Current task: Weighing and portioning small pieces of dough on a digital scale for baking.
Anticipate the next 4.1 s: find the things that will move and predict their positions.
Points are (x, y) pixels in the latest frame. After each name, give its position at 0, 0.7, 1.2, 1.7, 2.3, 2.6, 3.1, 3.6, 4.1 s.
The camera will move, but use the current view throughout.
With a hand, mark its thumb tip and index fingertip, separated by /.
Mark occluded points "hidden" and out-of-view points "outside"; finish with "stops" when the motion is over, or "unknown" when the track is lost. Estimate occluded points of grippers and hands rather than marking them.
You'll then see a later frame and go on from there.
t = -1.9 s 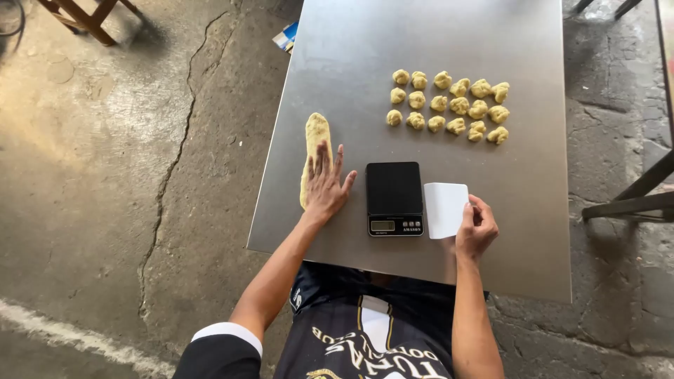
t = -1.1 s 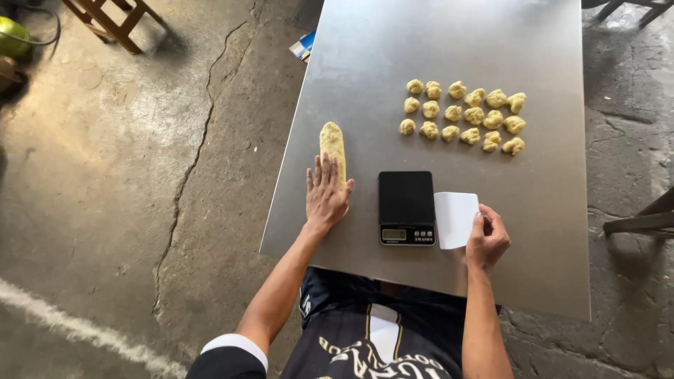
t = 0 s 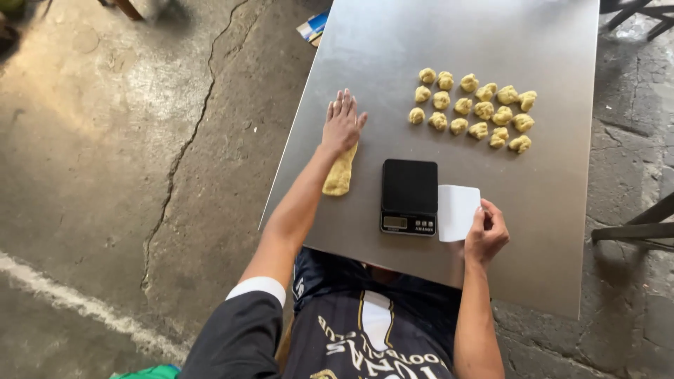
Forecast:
white plastic dough scraper: (459, 213) (472, 209) (469, 210) (474, 187) (330, 176) (325, 174) (327, 189) (376, 186) (464, 223)
left hand: (367, 115)/(354, 100) (360, 142)/(354, 121) (365, 138)/(359, 119) (345, 167)/(327, 144) (336, 210)/(337, 198) (328, 208)/(332, 198) (313, 206)/(318, 199) (338, 204)/(337, 186) (343, 206)/(342, 190)
right hand: (482, 210)/(482, 203) (495, 215)/(499, 206) (494, 214)/(497, 207) (479, 191)/(492, 184) (341, 175)/(332, 167) (341, 175)/(329, 167) (336, 195)/(322, 190) (388, 202)/(382, 192) (465, 228)/(468, 229)

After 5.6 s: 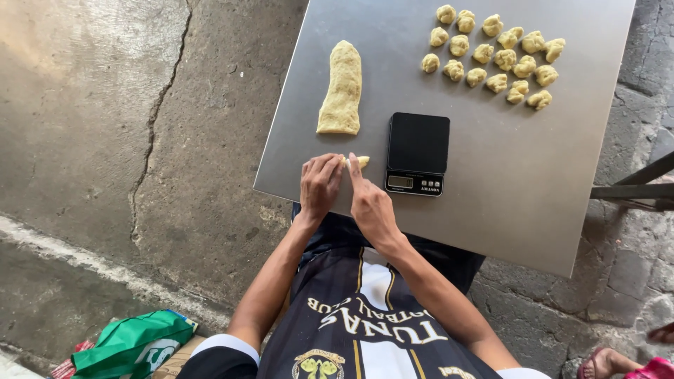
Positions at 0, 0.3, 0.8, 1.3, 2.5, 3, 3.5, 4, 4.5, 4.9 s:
white plastic dough scraper: (349, 165) (424, 185) (496, 158) stops
small yellow dough ball: (341, 162) (370, 155) (432, 140) (415, 145) (415, 145) (424, 148) (418, 146) (418, 146) (423, 146) (427, 146)
left hand: (341, 164)/(341, 158) (342, 168)/(346, 155) (429, 145)/(438, 136) (371, 159)/(367, 137) (366, 166)/(371, 151) (426, 152)/(427, 142) (374, 146)/(361, 118) (351, 154)/(336, 128) (415, 154)/(422, 142) (418, 145)/(431, 135)
right hand: (363, 190)/(350, 156) (426, 192)/(450, 160) (505, 160)/(543, 151) (505, 160)/(543, 150) (505, 160)/(541, 150) stops

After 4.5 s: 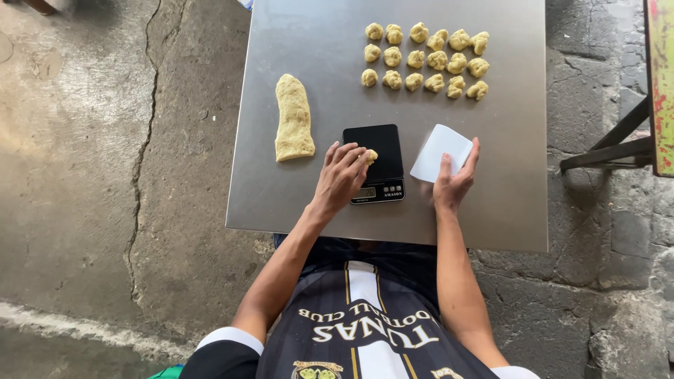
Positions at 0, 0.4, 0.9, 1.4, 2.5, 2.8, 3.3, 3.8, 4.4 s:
small yellow dough ball: (371, 156) (370, 156) (333, 168) (309, 171) (334, 156) (340, 161) (345, 152) (345, 148) (353, 139)
left hand: (367, 165)/(370, 152) (363, 156)/(371, 145) (324, 149)/(338, 175) (303, 157)/(315, 171) (337, 165)/(333, 143) (324, 148)/(345, 155) (343, 147)/(357, 151) (345, 142)/(354, 136) (350, 131)/(356, 127)

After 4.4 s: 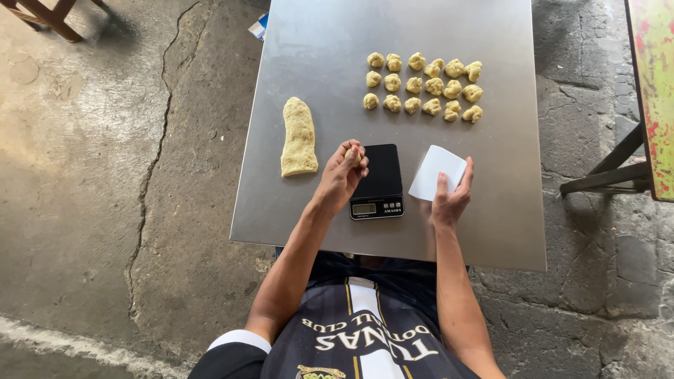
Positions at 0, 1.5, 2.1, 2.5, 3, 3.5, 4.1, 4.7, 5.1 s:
white plastic dough scraper: (437, 175) (436, 174) (435, 173) (436, 174) (437, 171) (336, 219) (317, 206) (363, 185) (440, 174)
small yellow dough ball: (355, 156) (367, 176) (367, 176) (370, 175) (315, 221) (319, 214) (317, 216) (291, 209) (301, 203)
left hand: (352, 148)/(358, 144) (321, 179)/(312, 155) (320, 181)/(318, 162) (371, 179)/(375, 165) (311, 208)/(310, 191) (325, 222)/(320, 210) (323, 221)/(320, 213) (280, 210)/(291, 199) (302, 192)/(304, 183)
right hand: (445, 173)/(472, 158) (444, 172)/(469, 157) (442, 171)/(467, 156) (443, 172)/(469, 156) (440, 172)/(470, 156) (341, 218)/(343, 187) (326, 217)/(317, 188) (365, 183)/(380, 151) (447, 172)/(475, 154)

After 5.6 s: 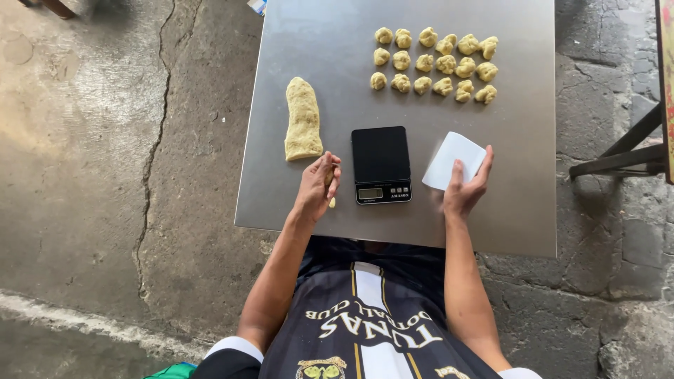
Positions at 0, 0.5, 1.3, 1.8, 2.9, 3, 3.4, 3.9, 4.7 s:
white plastic dough scraper: (455, 162) (452, 163) (452, 164) (452, 165) (323, 201) (319, 199) (312, 182) (423, 174) (453, 177)
small yellow dough ball: (327, 174) (349, 151) (374, 157) (374, 157) (374, 157) (374, 157) (374, 157) (374, 157) (381, 155)
tiny yellow dough scrap: (332, 201) (332, 201) (331, 202) (331, 187) (318, 205) (317, 205) (312, 197) (309, 198) (304, 198)
left hand: (327, 153)/(339, 161) (367, 145)/(369, 131) (341, 208)/(338, 194) (327, 190)/(333, 185) (317, 206)/(317, 202) (317, 207)/(316, 204) (306, 203)/(309, 198) (331, 187)/(336, 178) (382, 169)/(387, 151)
right hand: (461, 160)/(492, 146) (459, 161)/(490, 146) (458, 161)/(487, 146) (457, 162)/(486, 147) (328, 205)/(323, 177) (325, 205)/(319, 176) (319, 189)/(313, 157) (423, 171)/(455, 149) (460, 174)/(488, 159)

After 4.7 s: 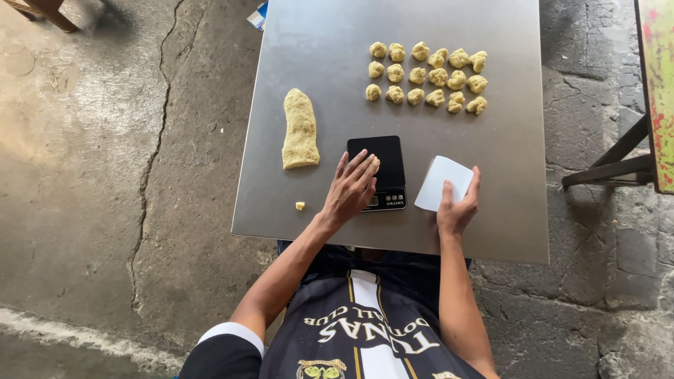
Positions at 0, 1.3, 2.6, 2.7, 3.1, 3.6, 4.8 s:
white plastic dough scraper: (444, 184) (442, 186) (442, 184) (443, 184) (359, 210) (343, 216) (446, 183)
small yellow dough ball: (374, 163) (368, 169) (345, 178) (337, 196) (337, 214) (331, 215) (329, 180)
left hand: (375, 177)/(379, 159) (347, 173)/(354, 167) (345, 183)/(347, 174) (339, 200)/(336, 191) (343, 222)/(341, 210) (333, 217)/(333, 213) (338, 180)/(335, 172)
right hand: (450, 182)/(477, 167) (446, 183)/(472, 168) (447, 182)/(474, 167) (447, 182)/(475, 167) (363, 210)/(375, 178) (350, 221)/(347, 192) (451, 183)/(483, 168)

